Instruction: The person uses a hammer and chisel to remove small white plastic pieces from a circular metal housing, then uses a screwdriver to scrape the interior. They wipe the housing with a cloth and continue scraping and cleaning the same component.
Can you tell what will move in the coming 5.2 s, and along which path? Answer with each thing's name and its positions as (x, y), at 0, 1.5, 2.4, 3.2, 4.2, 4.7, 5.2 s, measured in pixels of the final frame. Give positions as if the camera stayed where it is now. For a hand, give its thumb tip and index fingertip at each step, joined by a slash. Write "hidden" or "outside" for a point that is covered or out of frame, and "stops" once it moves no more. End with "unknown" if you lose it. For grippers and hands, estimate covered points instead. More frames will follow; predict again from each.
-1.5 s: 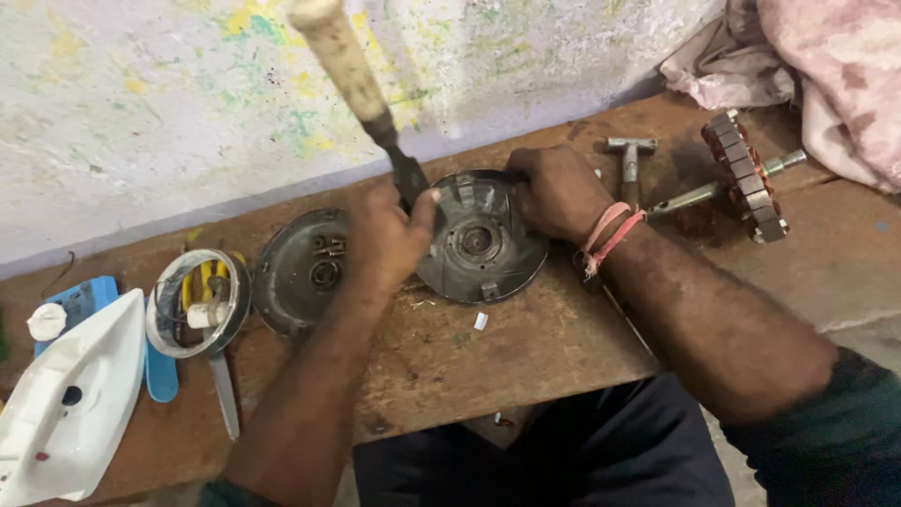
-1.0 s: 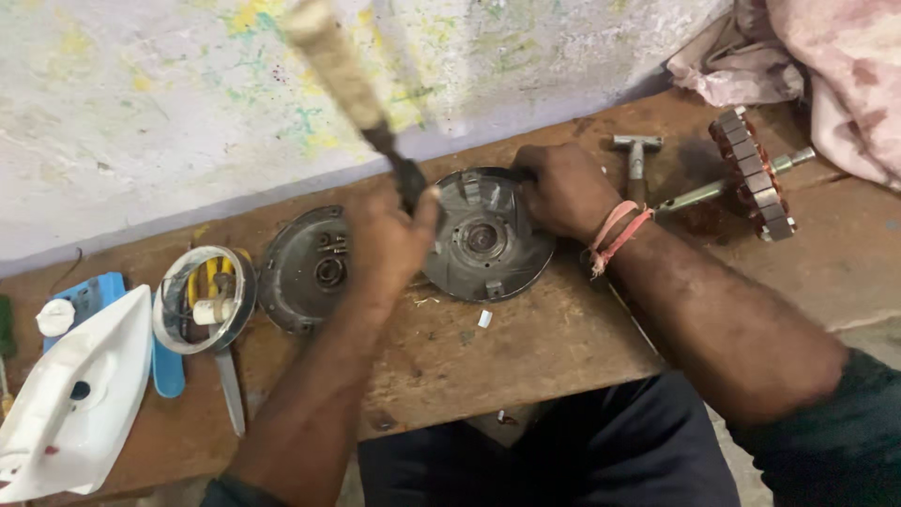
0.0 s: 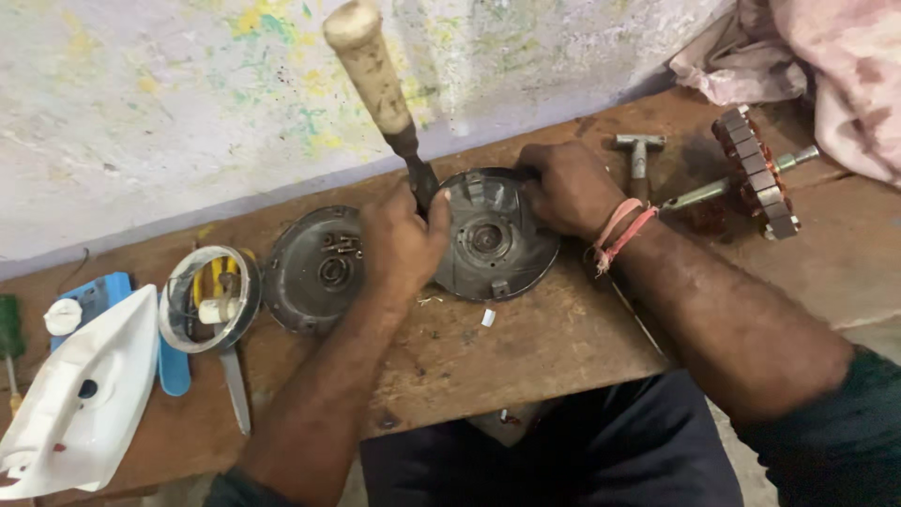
wooden-handled chisel: (400, 135) (346, 114) (378, 118) (381, 119) (457, 145) (512, 103) (503, 96)
dark circular metal housing with tabs: (487, 235) (482, 230) (488, 234) (484, 231) (464, 245) (482, 229) (484, 231)
left hand: (439, 192)/(425, 193) (423, 178)/(415, 182) (440, 185)/(431, 198) (439, 178)/(431, 179) (467, 212)/(458, 187) (421, 230)/(402, 213) (439, 213)/(422, 189)
right hand: (524, 184)/(519, 169) (532, 182)/(526, 168) (529, 182)/(527, 171) (532, 181)/(524, 166) (466, 212)/(433, 165) (460, 174)/(456, 167) (459, 158)/(463, 148)

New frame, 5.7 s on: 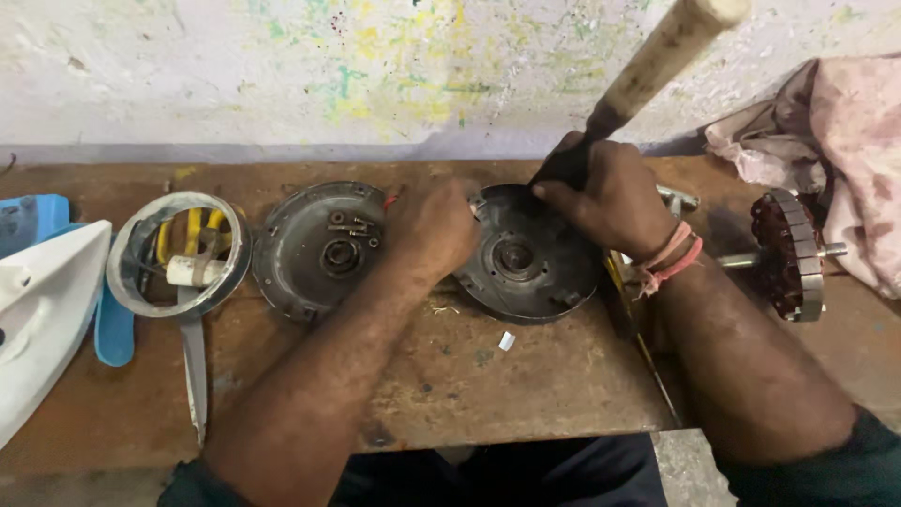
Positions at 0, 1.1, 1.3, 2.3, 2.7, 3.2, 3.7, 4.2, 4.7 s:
wooden-handled chisel: (611, 113) (583, 84) (584, 76) (578, 73) (575, 74) (574, 78) (578, 74) (581, 69) (588, 70)
right hand: (541, 191)/(548, 179) (532, 183)/(546, 160) (530, 172)/(541, 158) (529, 175)/(538, 163) (532, 181)/(543, 172) (529, 182)/(540, 171) (527, 174)/(539, 164) stops

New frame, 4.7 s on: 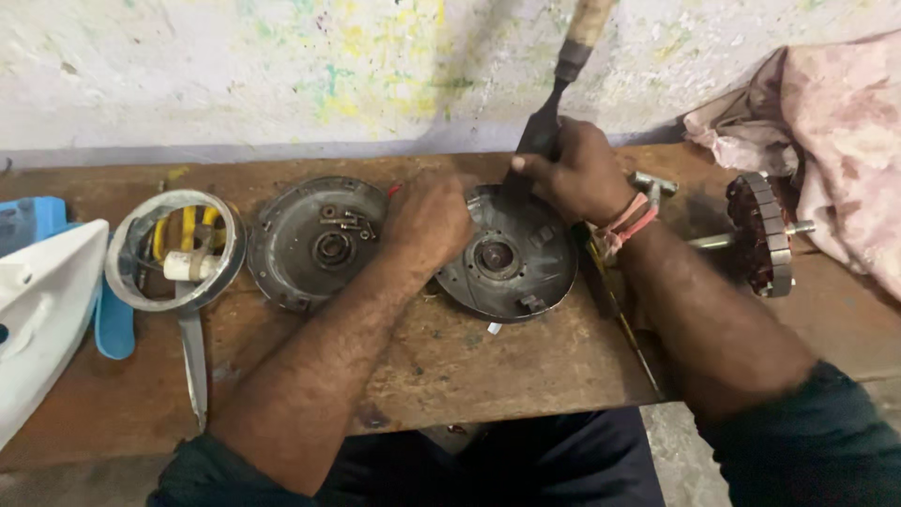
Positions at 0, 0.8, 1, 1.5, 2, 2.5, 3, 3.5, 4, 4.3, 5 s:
wooden-handled chisel: (569, 68) (566, 75) (573, 68) (569, 73) (570, 74) (573, 67) (605, 77) (580, 104) (577, 100) (562, 115) (535, 126)
left hand: (463, 208)/(475, 183) (466, 216)/(478, 186) (472, 221)/(480, 185) (476, 228)/(479, 192) (466, 221)/(480, 190) (480, 219)/(482, 194) (447, 224)/(443, 205) (476, 224)/(455, 205) (463, 230)/(448, 219) (480, 224)/(476, 197) (456, 210)/(455, 210)
right hand: (519, 167)/(531, 162) (521, 175)/(531, 161) (523, 168)/(533, 159) (530, 174)/(543, 168) (531, 176)/(544, 172) (533, 166)/(543, 152) (535, 167)/(542, 151) (520, 179)/(531, 173) (524, 177)/(533, 173) (511, 188)/(531, 177) (506, 204)/(522, 187)

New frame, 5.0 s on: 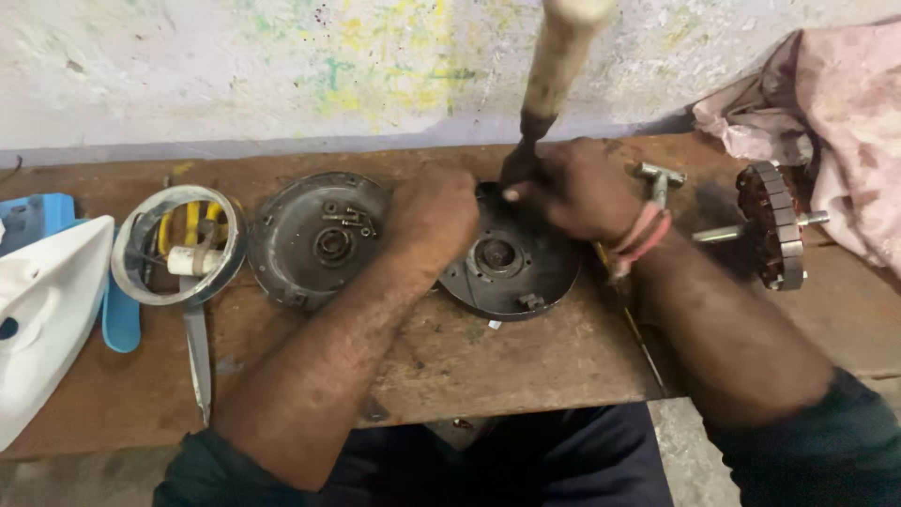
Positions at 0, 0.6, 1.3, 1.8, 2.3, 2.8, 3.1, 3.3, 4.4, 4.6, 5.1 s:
wooden-handled chisel: (539, 113) (571, 145) (543, 165) (573, 163) (559, 166) (570, 164) (569, 145) (558, 131) (586, 141) (559, 170) (579, 151)
left hand: (458, 200)/(458, 201) (460, 205)/(463, 193) (460, 201)/(460, 195) (464, 202)/(466, 187) (464, 192)/(464, 183) (468, 193)/(466, 191) (463, 192)/(463, 187) (458, 201)/(460, 200) (464, 223)/(463, 195) (472, 216)/(471, 171) (468, 219)/(464, 187)
right hand: (509, 194)/(526, 176) (518, 212)/(510, 199) (524, 194)/(518, 173) (537, 230)/(513, 215) (541, 212)/(514, 192) (527, 199)/(515, 180) (524, 209)/(516, 194) (526, 215)/(510, 198) (538, 222)/(520, 210) (527, 212)/(514, 186) (527, 205)/(518, 193)

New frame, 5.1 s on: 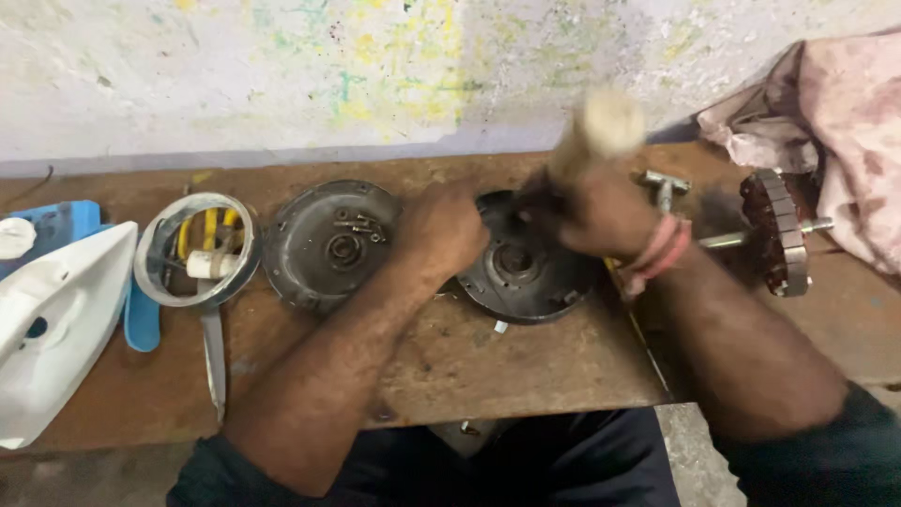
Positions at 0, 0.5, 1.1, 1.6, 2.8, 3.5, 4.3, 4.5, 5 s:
wooden-handled chisel: (574, 161) (541, 183) (700, 116) (685, 94) (696, 85) (683, 110) (640, 119) (638, 121) (573, 133)
left hand: (469, 228)/(465, 197) (462, 221)/(469, 185) (468, 231)/(457, 215) (477, 177)/(478, 145) (450, 184)/(446, 177) (438, 198)/(436, 166) (431, 171)/(435, 172) (423, 166)/(418, 121) (469, 235)/(474, 191)
right hand: (526, 213)/(517, 202) (540, 222)/(514, 204) (565, 165)/(561, 153) (557, 157)/(555, 156) (560, 153)/(555, 155) (567, 170)/(563, 157) (558, 189)/(555, 171) (556, 191)/(554, 173) (539, 198)/(550, 186)

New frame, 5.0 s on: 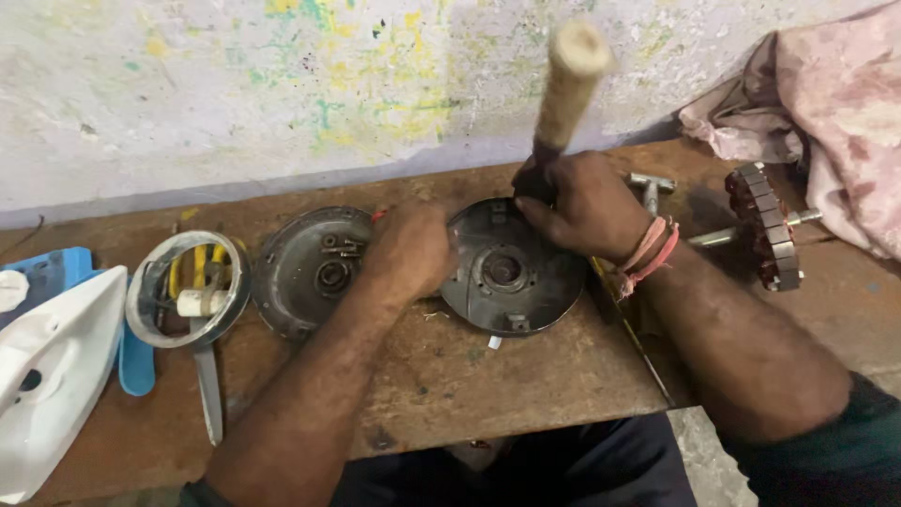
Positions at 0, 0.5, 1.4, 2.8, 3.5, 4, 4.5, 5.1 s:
wooden-handled chisel: (552, 138) (541, 135) (534, 140) (543, 137) (554, 125) (547, 124) (533, 147) (531, 142)
right hand: (524, 205)/(533, 192) (525, 214)/(546, 202) (524, 222)/(531, 208) (534, 220)/(551, 202) (539, 215)/(538, 199) (536, 216)/(541, 196) (525, 221)/(540, 207) (518, 219)/(524, 201)

